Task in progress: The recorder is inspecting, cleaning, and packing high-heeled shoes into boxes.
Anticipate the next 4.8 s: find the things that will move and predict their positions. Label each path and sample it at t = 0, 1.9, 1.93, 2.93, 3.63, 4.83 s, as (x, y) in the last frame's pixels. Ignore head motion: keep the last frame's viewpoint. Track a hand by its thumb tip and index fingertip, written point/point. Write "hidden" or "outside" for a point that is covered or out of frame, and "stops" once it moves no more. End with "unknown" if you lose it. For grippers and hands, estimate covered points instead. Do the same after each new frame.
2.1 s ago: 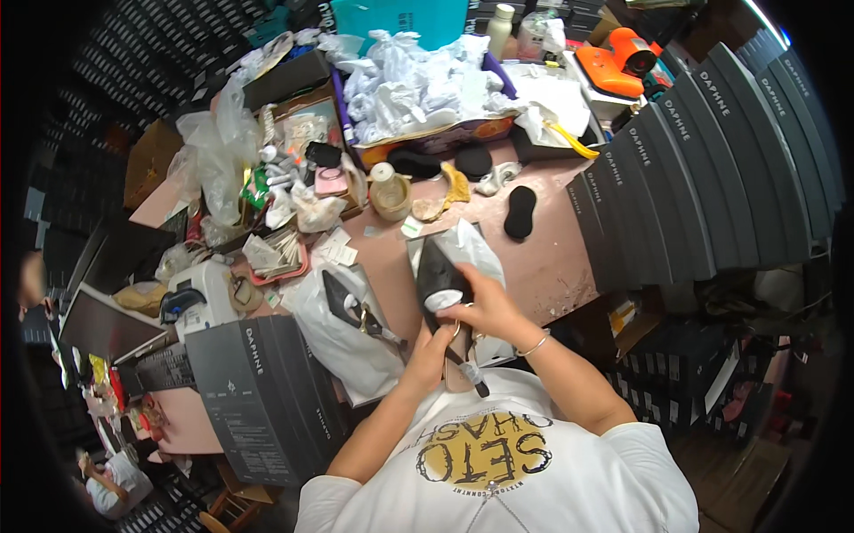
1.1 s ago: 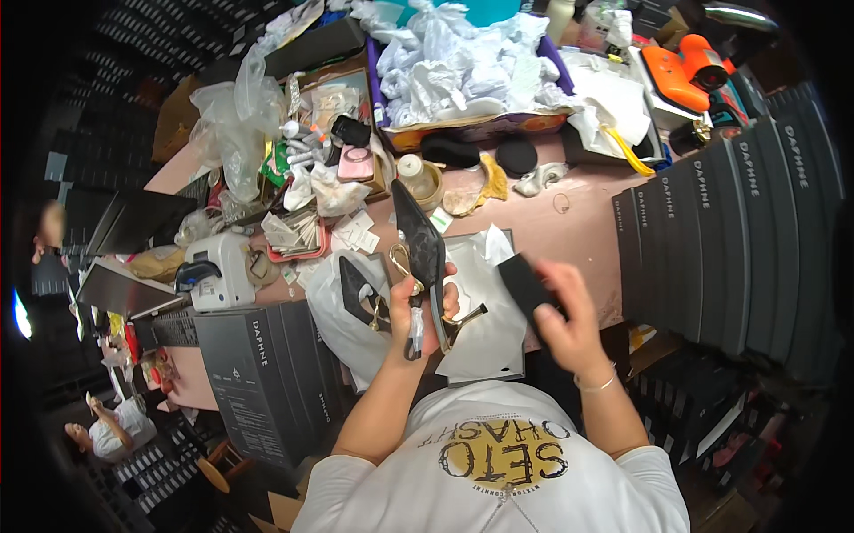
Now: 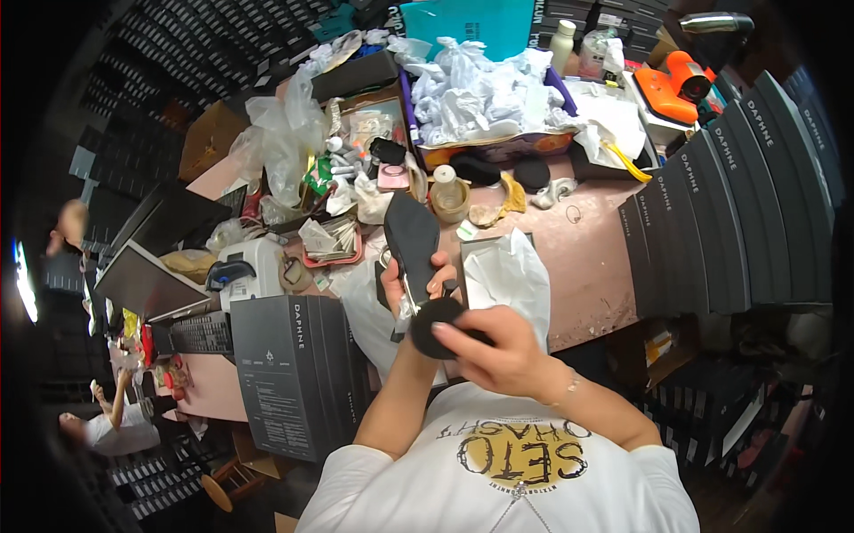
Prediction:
black high-heeled shoe: (416, 260) (504, 284) stops
black high-heeled shoe: hidden (391, 304) (388, 304) (391, 278) (435, 267) (453, 255)
black oblong sponge: (446, 329) (510, 337) (506, 340) (542, 304) (469, 306) (559, 262)
left hand: (387, 259)/(434, 261) (384, 332)/(402, 320) (383, 329)/(405, 321) (395, 300)/(425, 298) (436, 284)/(454, 284) (421, 296)/(464, 305)
right hand: (466, 355)/(439, 331) (520, 339)/(510, 321) (518, 341)/(507, 323) (550, 315)/(549, 288) (471, 336)/(461, 312) (572, 192)/(574, 206)

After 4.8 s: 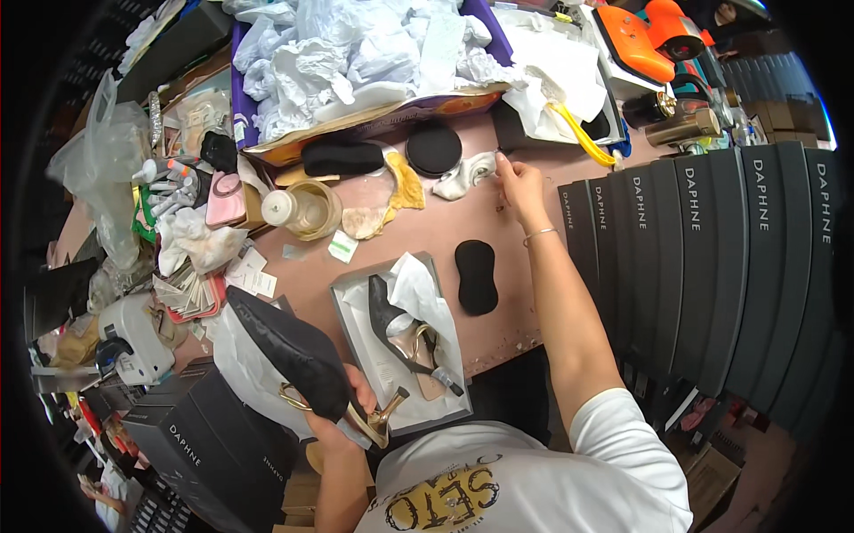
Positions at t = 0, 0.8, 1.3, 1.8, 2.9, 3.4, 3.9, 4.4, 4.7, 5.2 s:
black high-heeled shoe: (307, 366) (339, 389) (363, 409) (348, 404) (267, 363) (249, 355) (244, 367) (255, 366) (286, 352) (264, 354)
small white cleaning cloth: (466, 175) (429, 478) (395, 501) (392, 500) (307, 271) (302, 197) (329, 174) (314, 390) (379, 413) (364, 433)
left hand: (289, 391)/(348, 381) (335, 397)/(372, 401) (378, 432)/(395, 433) (367, 427)/(385, 423) (278, 378)/(303, 372) (257, 371)/(288, 364) (255, 384)/(284, 376) (266, 390)/(300, 379) (294, 371)/(325, 367) (276, 369)/(307, 371)
right hand: (496, 162)/(498, 179) (442, 447)/(429, 437) (393, 480)/(392, 481) (395, 484)/(394, 487) (315, 244)/(311, 233) (313, 212)/(299, 182) (336, 188)/(344, 157) (341, 385)/(320, 366) (338, 447)/(321, 454) (375, 482)/(353, 482)

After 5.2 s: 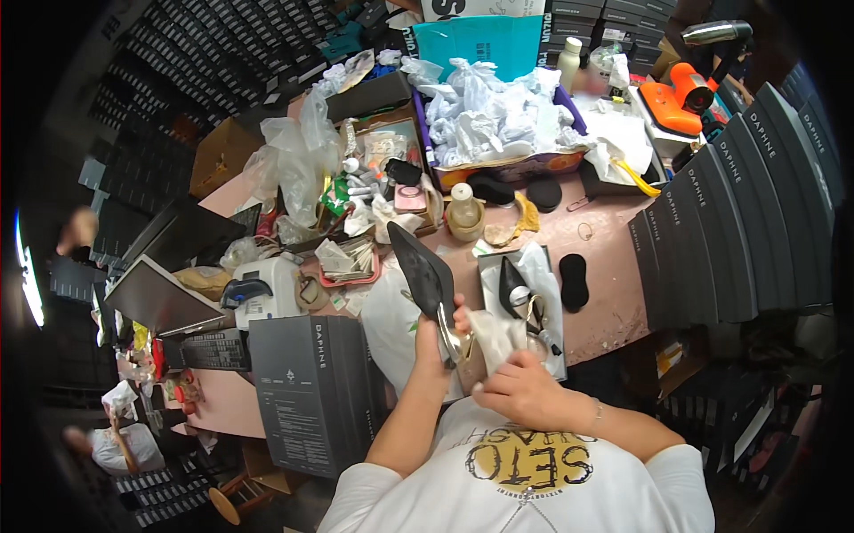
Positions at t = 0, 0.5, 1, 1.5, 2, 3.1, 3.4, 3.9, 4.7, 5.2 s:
black high-heeled shoe: (430, 285) (449, 305) (526, 403) (483, 354) (497, 359) (503, 393) (474, 352) (541, 322) (475, 326) (490, 330)
small white cleaning cloth: (496, 340) (510, 332) (569, 381) (532, 345) (501, 300) (594, 245) stops
white translucent shoe bag: (391, 326) (391, 326) (391, 326) (391, 326) (391, 326) (391, 326) (391, 326) (397, 332) (436, 302) (461, 306)
left hand: (435, 299)/(458, 303) (432, 310)/(463, 311) (529, 365)/(527, 362) (475, 310)/(497, 319) (498, 316)/(509, 320) (506, 351)/(512, 345) (433, 342)/(464, 330) (383, 286)/(382, 274) (430, 320)/(428, 295) (455, 372)/(468, 356)
right hand: (494, 390)/(478, 381) (506, 345)/(496, 337) (551, 344)/(547, 339) (541, 350)/(542, 337) (510, 309)/(506, 304) (542, 383)/(533, 350) (523, 390)/(529, 359) (579, 342)/(546, 352) (499, 362)/(486, 326) (482, 315)/(467, 311)

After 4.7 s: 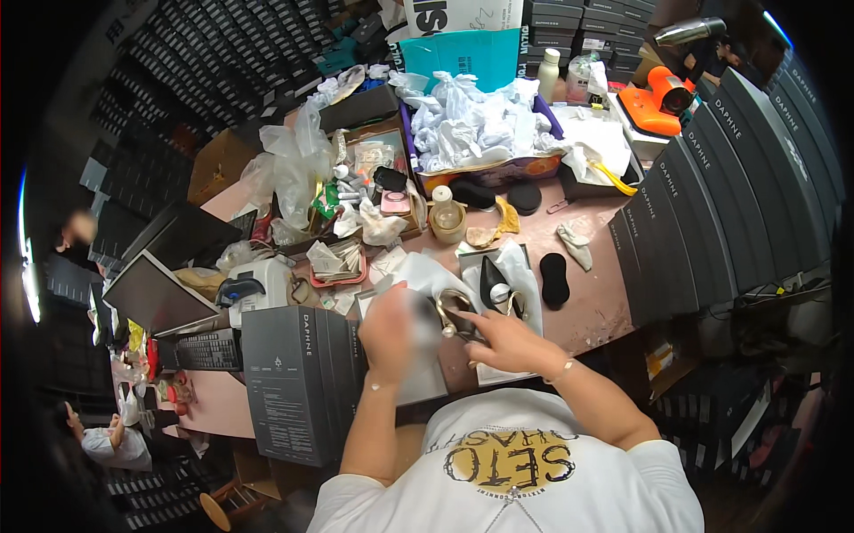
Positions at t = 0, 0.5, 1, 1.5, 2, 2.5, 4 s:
black high-heeled shoe: (496, 293) (496, 293) (496, 293) (496, 293) (498, 295) (485, 330) (490, 311)
white translucent shoe bag: (416, 293) (440, 297) (494, 333) (439, 372) (419, 360) (403, 348) (403, 348)
left hand: (410, 308)/(407, 284) (434, 358)/(446, 341) (508, 424)/(523, 412) (420, 381)/(423, 369) (433, 383)/(407, 368) (458, 324)/(494, 319) (442, 348)/(441, 326)
right hand: (478, 350)/(465, 316) (461, 307)/(448, 304) (482, 303)/(465, 292) (465, 407)/(450, 391) (506, 325)/(507, 311) (509, 379)/(513, 346) (518, 337)/(497, 343)

